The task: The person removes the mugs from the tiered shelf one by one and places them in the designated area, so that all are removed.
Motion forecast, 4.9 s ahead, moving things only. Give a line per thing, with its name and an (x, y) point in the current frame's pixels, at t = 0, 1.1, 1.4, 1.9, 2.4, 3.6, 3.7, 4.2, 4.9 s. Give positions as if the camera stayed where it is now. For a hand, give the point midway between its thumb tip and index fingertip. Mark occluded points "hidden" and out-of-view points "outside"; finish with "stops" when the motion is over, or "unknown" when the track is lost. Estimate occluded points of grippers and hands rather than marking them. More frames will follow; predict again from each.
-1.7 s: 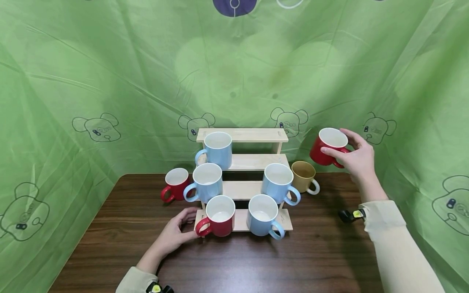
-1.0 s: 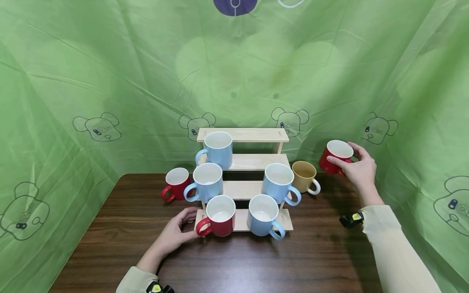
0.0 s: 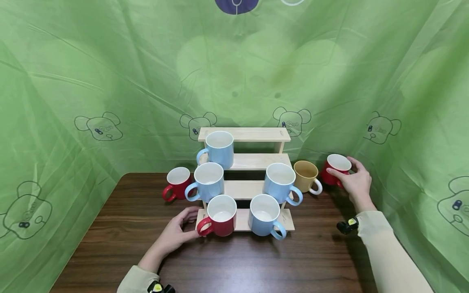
right hand: (340, 163) (335, 170) (335, 170) (339, 169) (336, 168) (297, 210) (294, 213) (285, 220) (286, 221)

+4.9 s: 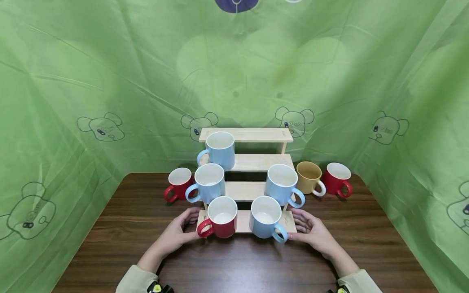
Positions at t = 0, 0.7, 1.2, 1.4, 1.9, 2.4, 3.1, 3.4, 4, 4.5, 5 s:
light blue mug: (221, 151) (221, 151) (221, 151) (221, 151) (221, 151) (221, 151) (220, 151) (221, 151) (221, 150) (220, 140) (211, 132)
left hand: (201, 223) (202, 223) (179, 213) (171, 190) (179, 151) (196, 140) (218, 140) (220, 141) (222, 142) (220, 132) (210, 123)

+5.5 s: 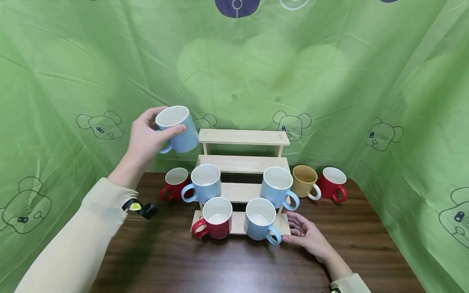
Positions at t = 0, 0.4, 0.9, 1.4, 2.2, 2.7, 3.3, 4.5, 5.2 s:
light blue mug: (177, 129) (150, 133) (134, 151) (137, 164) (143, 174) (146, 179) (148, 182) stops
left hand: (175, 117) (145, 123) (128, 143) (131, 157) (138, 168) (140, 172) (142, 176) (143, 175) (133, 166)

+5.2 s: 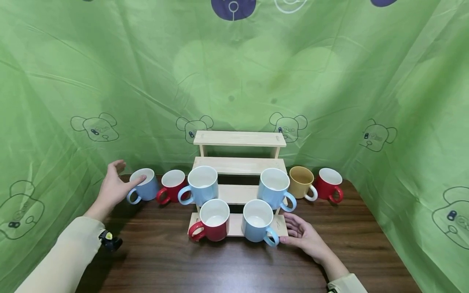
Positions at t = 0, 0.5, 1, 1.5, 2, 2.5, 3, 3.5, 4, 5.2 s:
light blue mug: (203, 185) (203, 185) (203, 185) (203, 185) (203, 185) (204, 184) (203, 184) (200, 185) (193, 184) (167, 188)
left hand: (129, 168) (141, 160) (167, 164) (187, 172) (195, 174) (200, 179) (202, 180) (198, 179) (191, 179) (163, 183)

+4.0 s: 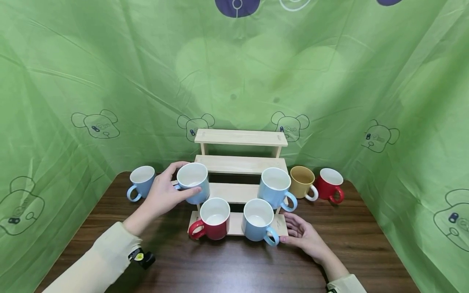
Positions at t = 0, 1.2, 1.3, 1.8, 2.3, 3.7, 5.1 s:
light blue mug: (193, 182) (167, 186) (164, 188) (157, 202) (158, 208) stops
left hand: (192, 177) (163, 181) (160, 183) (152, 197) (153, 204) (153, 205) (180, 213)

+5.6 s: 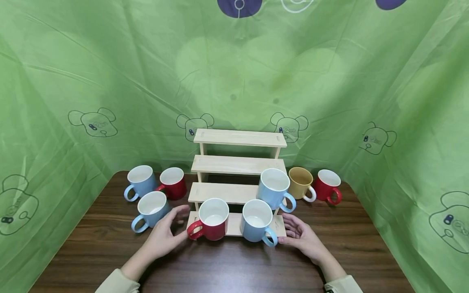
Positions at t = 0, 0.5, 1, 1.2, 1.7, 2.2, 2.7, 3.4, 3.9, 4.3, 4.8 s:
right hand: (279, 228) (280, 228) (280, 227) (280, 228) (293, 220) (296, 192) (287, 179) (275, 181) stops

